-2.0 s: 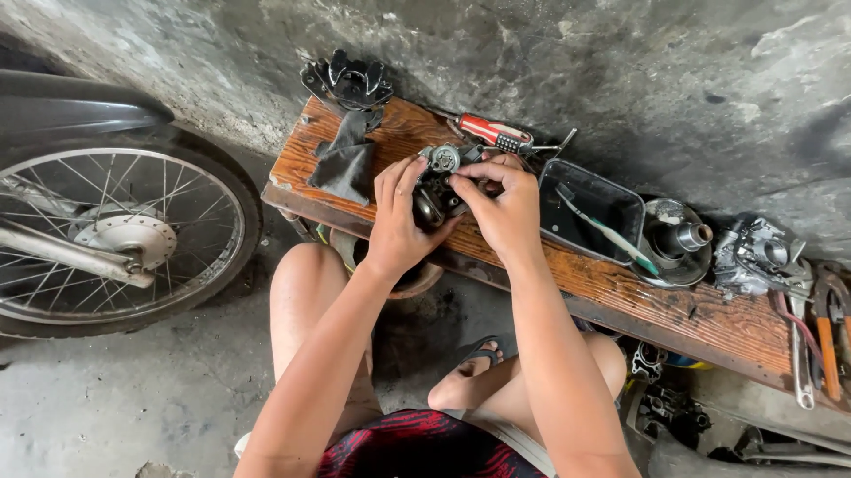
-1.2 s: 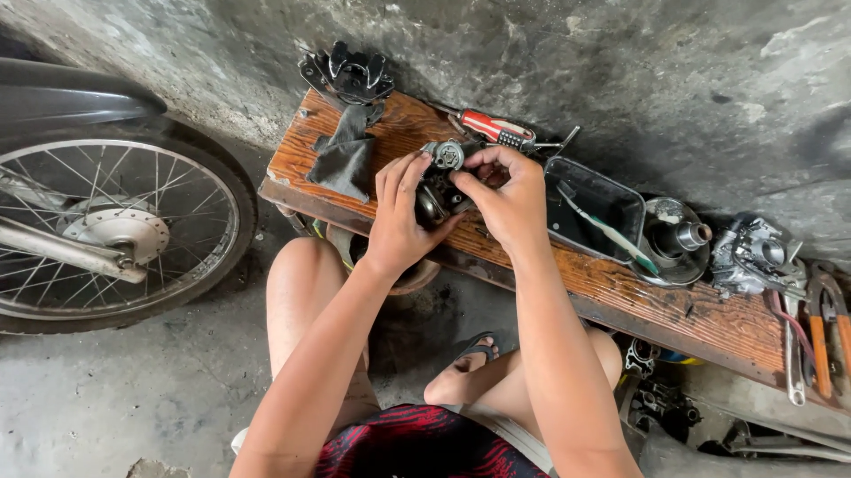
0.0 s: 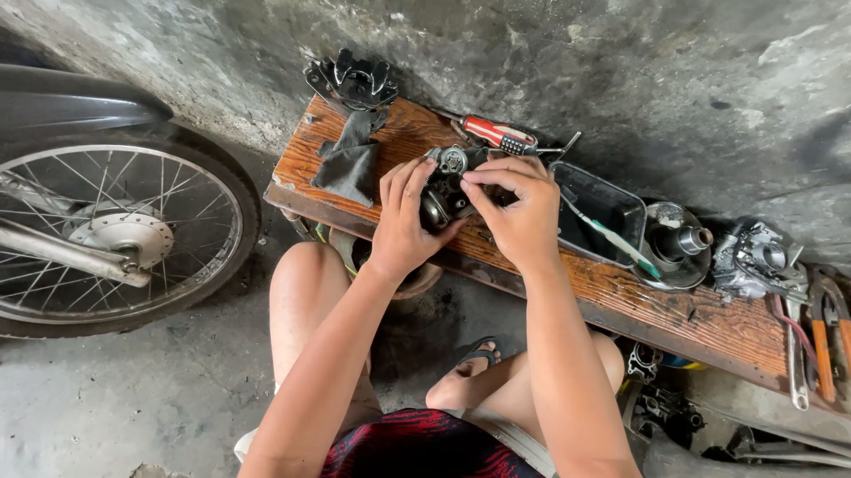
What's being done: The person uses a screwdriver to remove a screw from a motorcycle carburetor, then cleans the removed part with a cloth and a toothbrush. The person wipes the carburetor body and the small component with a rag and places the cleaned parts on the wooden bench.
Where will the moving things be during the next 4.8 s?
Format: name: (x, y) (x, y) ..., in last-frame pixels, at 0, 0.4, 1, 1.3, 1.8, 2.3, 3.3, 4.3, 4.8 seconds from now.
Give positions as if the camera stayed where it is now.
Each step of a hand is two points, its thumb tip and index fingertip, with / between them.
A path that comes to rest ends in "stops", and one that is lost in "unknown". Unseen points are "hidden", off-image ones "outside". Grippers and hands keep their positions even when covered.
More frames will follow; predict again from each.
grey metal carburetor body: (447, 189) (446, 188) (445, 187) (446, 186) (454, 187) (462, 185) (465, 180) (448, 163) (445, 160)
left hand: (467, 216)/(432, 159) (467, 215)/(431, 158) (466, 216)/(431, 158) (467, 215)/(432, 160) (472, 216)/(435, 160) (478, 215)/(449, 154) (479, 215)/(449, 153) (459, 193)/(422, 136) (486, 208)/(439, 157)
right hand: (467, 179)/(465, 175) (469, 190)/(463, 184) (463, 186)/(463, 181) (462, 186)/(466, 179) (511, 257)/(508, 252) (586, 230)/(583, 227) (566, 234)/(570, 223) (604, 214)/(598, 206) (600, 215)/(597, 203)

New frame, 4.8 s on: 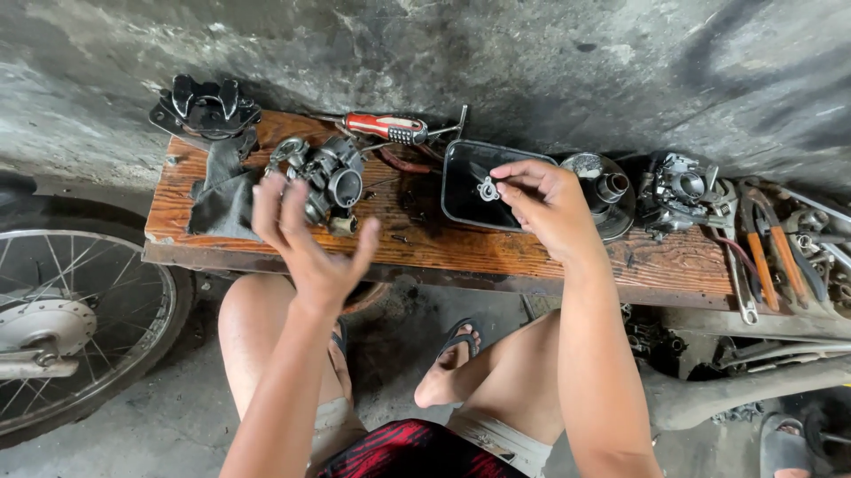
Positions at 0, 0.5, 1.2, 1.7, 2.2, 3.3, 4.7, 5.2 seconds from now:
small silver carburetor cover: (488, 189) (487, 199) (476, 193) (475, 190) (474, 187) (468, 199) stops
green and white toothbrush: (481, 173) (501, 179) (524, 186) (546, 200) (558, 196) (536, 215) (544, 204) (536, 197)
left hand: (377, 217)/(301, 181) (495, 207)/(489, 178) (491, 203)/(478, 174) (493, 204)/(478, 169) (487, 201)/(471, 167) (481, 216)/(473, 180) (483, 211)/(478, 178) (483, 206)/(468, 171)
right hand: (502, 188)/(496, 176) (501, 197)/(495, 176) (527, 206)/(521, 204) (535, 222)/(528, 211) (540, 215)/(531, 208) (525, 235)/(522, 224) (544, 221)/(538, 217) (520, 213)/(517, 203)

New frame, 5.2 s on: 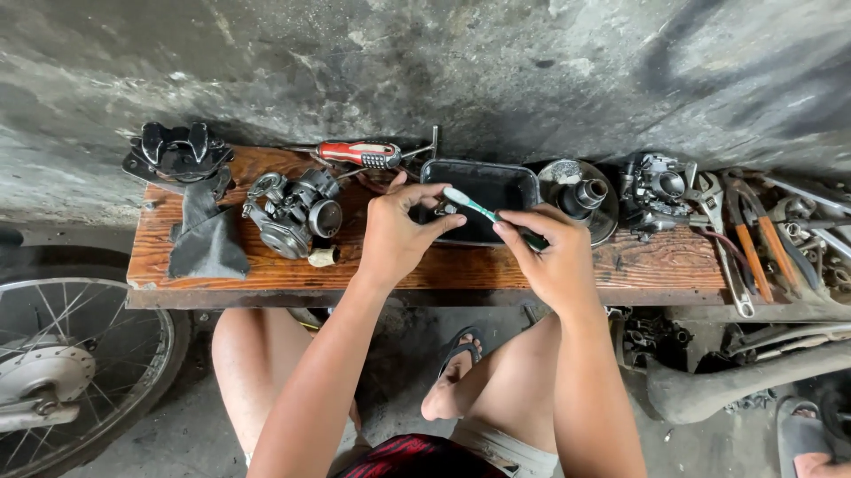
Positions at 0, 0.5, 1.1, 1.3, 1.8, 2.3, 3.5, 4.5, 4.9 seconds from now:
small silver carburetor cover: (447, 208) (446, 204) (449, 199) (452, 205) (453, 196) stops
green and white toothbrush: (492, 216) (503, 215) (505, 212) (495, 221) (504, 208) (514, 222) (518, 209) (504, 217) (518, 207)
left hand: (463, 220)/(446, 187) (461, 214)/(446, 190) (456, 212)/(446, 190) (451, 210)/(449, 180) (451, 206)/(449, 186) stops
right hand: (499, 225)/(495, 215) (508, 225)/(508, 218) (510, 217)/(508, 214) (500, 227)/(500, 222) (510, 216)/(509, 211) (519, 227)/(517, 225) (521, 218)/(530, 216) (510, 225)/(517, 223) (524, 215)/(530, 213)

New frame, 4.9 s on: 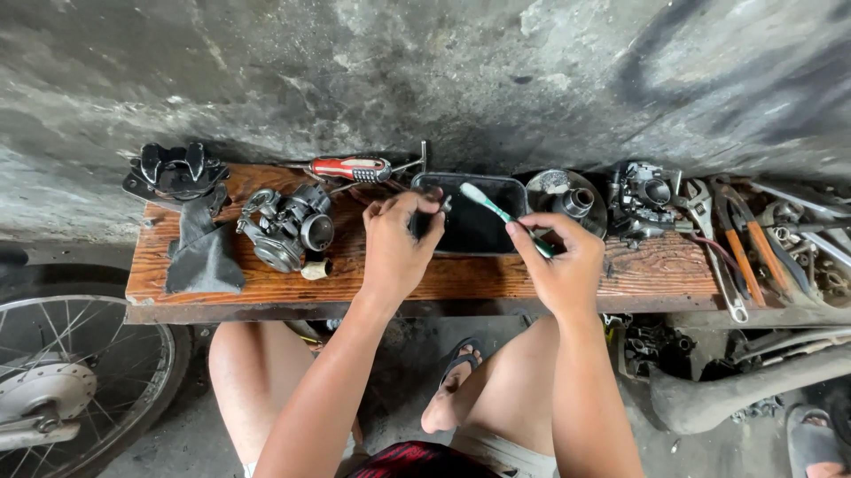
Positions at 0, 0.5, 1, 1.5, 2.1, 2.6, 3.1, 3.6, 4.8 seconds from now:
small silver carburetor cover: (444, 204) (443, 208) (455, 206) (460, 213) (427, 236) (434, 233) (469, 236) (464, 278) (473, 274)
green and white toothbrush: (507, 218) (496, 227) (493, 229) (501, 232) (508, 236) stops
dark grey rag: (203, 254) (203, 254) (203, 254) (203, 254) (203, 254) (214, 237) (186, 244) (433, 307) (451, 302)
left hand: (442, 214)/(442, 210) (444, 213)/(442, 213) (452, 214)/(449, 212) (457, 224)/(456, 211) (400, 238)/(404, 222) (232, 246)/(192, 211) (153, 263)/(146, 266) (462, 301)/(453, 290) (468, 288)/(464, 284)
right hand: (514, 225)/(519, 223) (505, 234)/(509, 230) (500, 227)/(495, 216) (469, 228)/(466, 217) (437, 237)/(435, 228) (443, 237)/(441, 229) (481, 238)/(474, 235) (476, 273)/(465, 267) (481, 274)/(476, 268)

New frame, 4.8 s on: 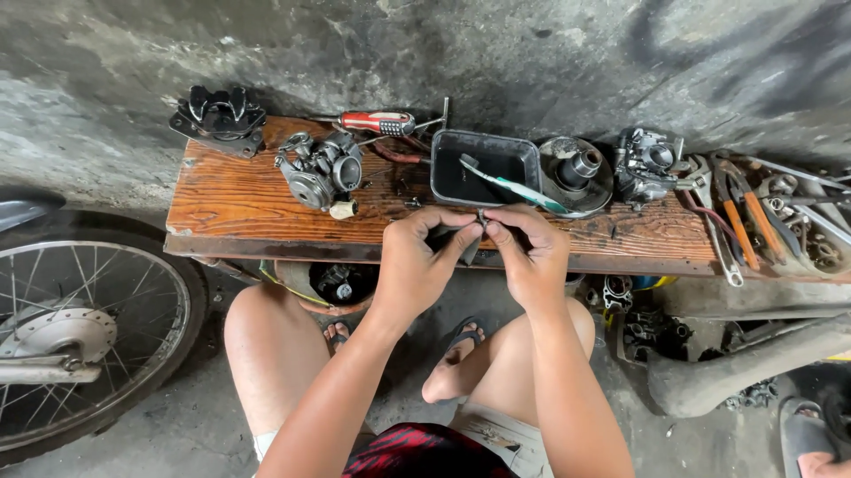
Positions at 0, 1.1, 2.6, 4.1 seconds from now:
small silver carburetor cover: (481, 219) (485, 224) (477, 188) (478, 206)
dark grey rag: (460, 240) (453, 270) (498, 208) (492, 220)
left hand: (477, 228)/(472, 226) (479, 223)/(476, 222) (490, 207)/(480, 162) (483, 220)/(478, 193)
right hand: (488, 221)/(484, 216) (495, 222)/(490, 219) (504, 216)/(501, 204) (487, 225)/(489, 217)

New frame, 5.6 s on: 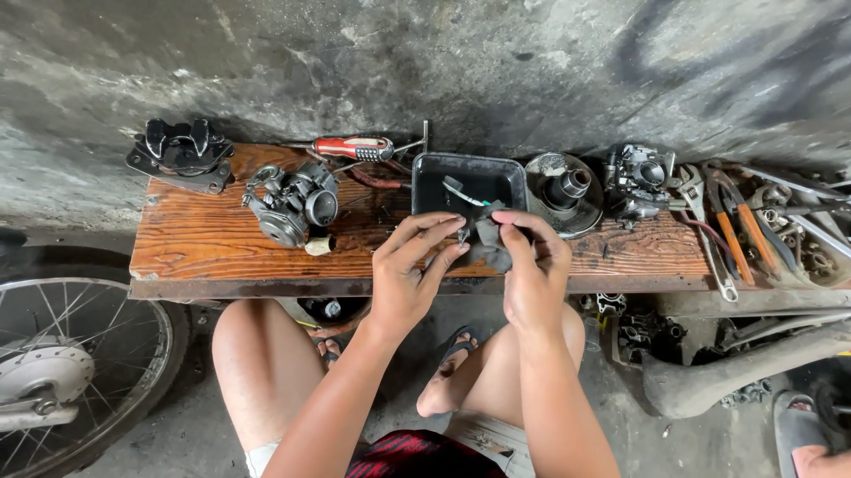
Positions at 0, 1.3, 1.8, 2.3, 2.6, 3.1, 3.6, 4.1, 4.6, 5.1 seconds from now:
small silver carburetor cover: (463, 234) (470, 229) (457, 232) (472, 238) (476, 239) (475, 236) (453, 222) (441, 222) (466, 231) (475, 232)
dark grey rag: (491, 242) (491, 266) (499, 232) (473, 213) (465, 209) (468, 210) (480, 198) (489, 231) (504, 259) (524, 289)
left hand: (463, 245)/(463, 222) (467, 242)/(473, 222) (461, 248)/(459, 220) (477, 250)/(474, 228) (479, 250)/(478, 227) (480, 247)/(479, 226) (453, 238)/(449, 208) (443, 232)/(436, 199) (463, 245)/(459, 215) (474, 248)/(463, 216)
right hand: (502, 226)/(496, 219) (473, 242)/(476, 231) (521, 186)/(501, 199) (456, 119)/(476, 176) (446, 116)/(460, 162) (452, 123)/(461, 162) (486, 177)/(486, 146) (478, 212)/(488, 190) (476, 249)/(482, 247) (492, 268)/(504, 268)

